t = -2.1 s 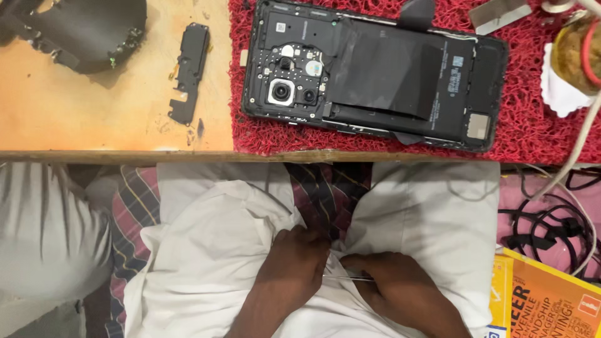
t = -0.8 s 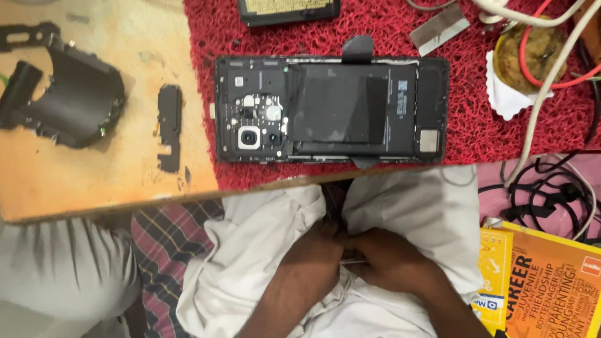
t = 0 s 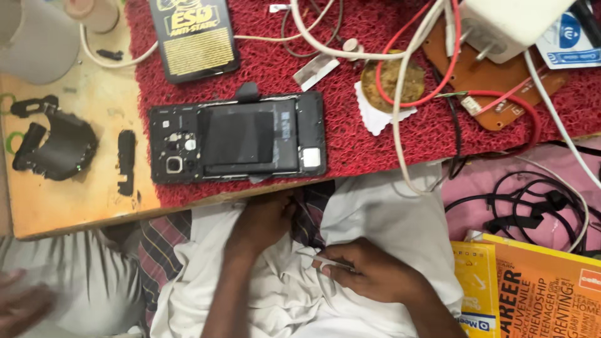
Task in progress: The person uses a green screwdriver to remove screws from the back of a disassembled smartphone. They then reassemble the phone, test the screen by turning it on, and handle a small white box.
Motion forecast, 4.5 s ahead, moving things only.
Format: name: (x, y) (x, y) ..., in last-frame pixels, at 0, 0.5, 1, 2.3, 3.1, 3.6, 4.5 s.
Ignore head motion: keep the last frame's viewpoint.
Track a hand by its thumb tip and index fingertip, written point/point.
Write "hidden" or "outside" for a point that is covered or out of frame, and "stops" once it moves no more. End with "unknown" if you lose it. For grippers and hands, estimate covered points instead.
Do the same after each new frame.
green screwdriver: hidden hidden hidden (101, 260) (115, 61) (112, 59) hidden
metal tweezers: (334, 264) hidden hidden hidden (187, 40) (279, 130) (76, 100)
left hand: (291, 209)/(296, 194) (348, 116)/(349, 102) (376, 75)/(376, 67) (175, 300)/(122, 237) (251, 293)/(256, 266) (185, 266)/(173, 225) (150, 249)/(128, 224)
right hand: (324, 272)/(317, 266) (361, 238)/(352, 227) (370, 202)/(367, 191) (275, 179)/(262, 125) (224, 50)/(223, 3) (337, 164)/(338, 154) (128, 100)/(118, 79)

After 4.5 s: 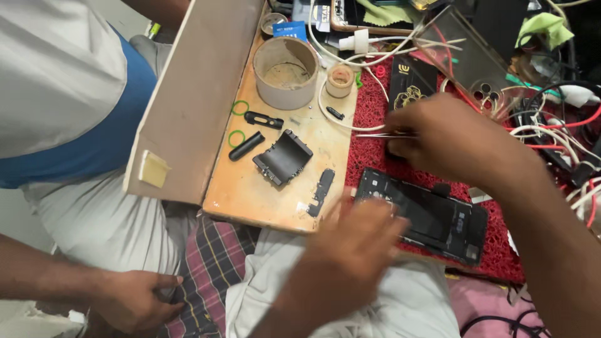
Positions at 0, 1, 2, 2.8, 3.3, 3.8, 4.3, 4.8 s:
green screwdriver: hidden (451, 126) (340, 168) (319, 181) (306, 193) (304, 189) (311, 190) (572, 191)
metal tweezers: (387, 136) (486, 110) stops
curved black magnet holding screws: (283, 158) (305, 163) (310, 169) (306, 170) (304, 165) (302, 162) (301, 164) (312, 166)
small silver metal plate: hidden hidden hidden hidden (368, 142) (384, 144) (393, 144) (434, 190)
left hand: (388, 256)/(391, 232) (293, 185)/(285, 173) (298, 187)/(289, 172) (299, 194)/(289, 174) (294, 189)/(289, 171) (289, 195)/(289, 173) (298, 190)/(291, 171) (315, 183)/(295, 153)
right hand: (393, 147)/(389, 130) (460, 154)/(464, 124) (336, 180)/(313, 155) (326, 194)/(301, 176) (312, 190)/(300, 171) (318, 186)/(306, 166) (320, 187)/(320, 171) (521, 188)/(515, 190)

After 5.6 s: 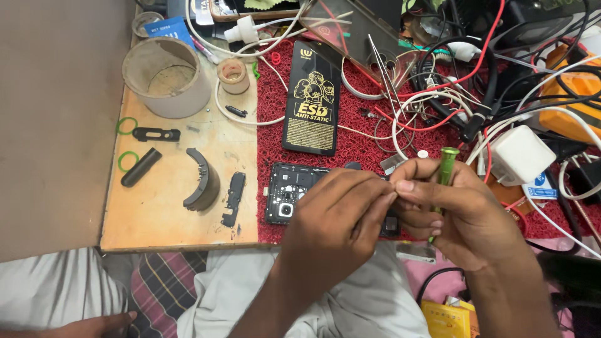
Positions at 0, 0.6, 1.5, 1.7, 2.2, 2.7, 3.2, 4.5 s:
green screwdriver: (441, 192) (393, 183) (462, 99) (476, 86) (472, 125) (499, 153) (499, 157) (438, 158)
small silver metal plate: (416, 252) (414, 215) (411, 157) (343, 109) (240, 114) stops
left hand: (388, 199)/(385, 186) (306, 204)/(302, 195) (409, 153)/(410, 145) (337, 109)/(336, 103) (330, 131)/(337, 129) (357, 163)/(369, 155) (364, 166)/(373, 158) (381, 243)/(387, 215)
right hand: (410, 186)/(400, 189) (374, 192)/(372, 184) (491, 52)/(456, 63) (508, 44)/(466, 55) (469, 128)/(488, 89) (476, 158)/(491, 134) (470, 163)/(489, 145) (422, 171)/(446, 130)

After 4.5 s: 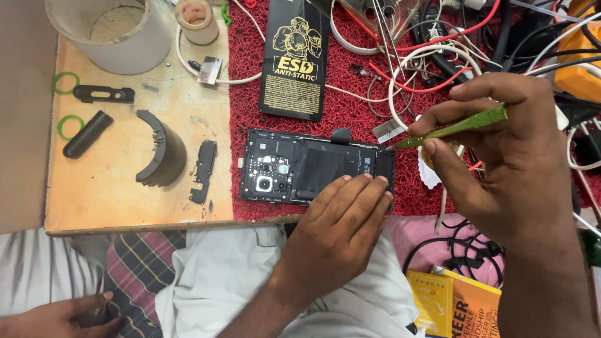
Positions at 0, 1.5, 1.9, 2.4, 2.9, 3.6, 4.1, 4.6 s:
green screwdriver: (451, 129) (428, 131) (438, 123) (418, 134) (430, 121) (436, 139) (430, 144) (433, 143)
left hand: (377, 224)/(384, 193) (372, 222)/(382, 191) (374, 221)/(384, 190) (371, 221)/(382, 192) (372, 222)/(382, 193) (351, 192)/(346, 166) stops
right hand: (429, 144)/(464, 93) (395, 142)/(442, 110) (400, 134)/(460, 92) (402, 150)/(432, 114) (398, 130)/(456, 91) (409, 147)/(463, 120) (411, 150)/(461, 124) (412, 147)/(461, 128)

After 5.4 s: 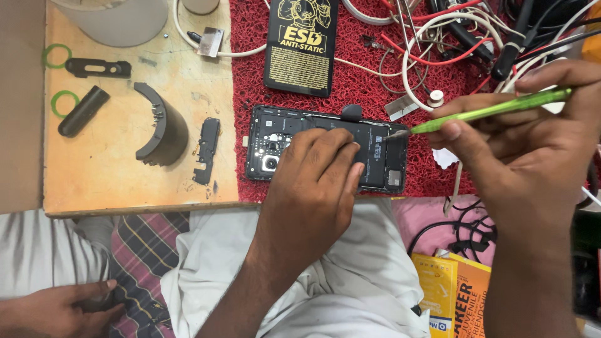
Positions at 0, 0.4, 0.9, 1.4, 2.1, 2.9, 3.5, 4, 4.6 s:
green screwdriver: (481, 114) (498, 119) (491, 140) (472, 140) (465, 143) (469, 144) (476, 148) (477, 148) (479, 156)
left hand: (359, 171)/(353, 144) (390, 191)/(379, 160) (389, 196)/(378, 158) unknown
right hand: (454, 118)/(517, 96) (475, 122)/(542, 93) (475, 139)/(533, 121) (453, 139)/(513, 120) (455, 139)/(503, 121) (459, 141)/(510, 128) (458, 147)/(520, 134) (459, 142)/(521, 131) (445, 162)/(501, 147)

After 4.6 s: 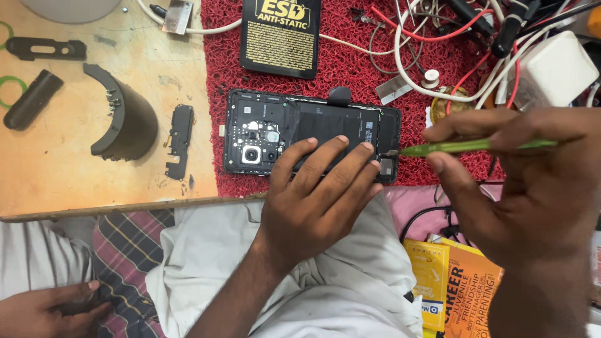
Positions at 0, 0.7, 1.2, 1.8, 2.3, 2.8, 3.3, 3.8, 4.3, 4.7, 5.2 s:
green screwdriver: (474, 146) (425, 156) (439, 144) (454, 154) (171, 124) (83, 101) (95, 87) (61, 133) (47, 22) (233, 171) (407, 174)
curved black magnet holding screws: (127, 115) (127, 115) (127, 115) (127, 115) (127, 115) (113, 116) (119, 107) (115, 120) (111, 102) (127, 98) (127, 98)
left hand: (378, 184)/(371, 165) (373, 190)/(370, 171) (372, 191)/(370, 168) (367, 190)/(366, 168) (111, 212)/(30, 201) (76, 169)/outside (78, 138)/outside (78, 140)/outside (72, 142)/outside (131, 182)/(49, 167) (375, 233)/(393, 224)
right hand: (437, 152)/(500, 137) (392, 159)/(455, 119) (394, 163)/(463, 126) (427, 171)/(414, 155) (171, 158)/(141, 120) (99, 118)/(16, 75) (122, 110)/(64, 82) (107, 115)/(20, 112) (76, 92)/(90, 88) (247, 166)/(238, 161) (405, 204)/(393, 202)

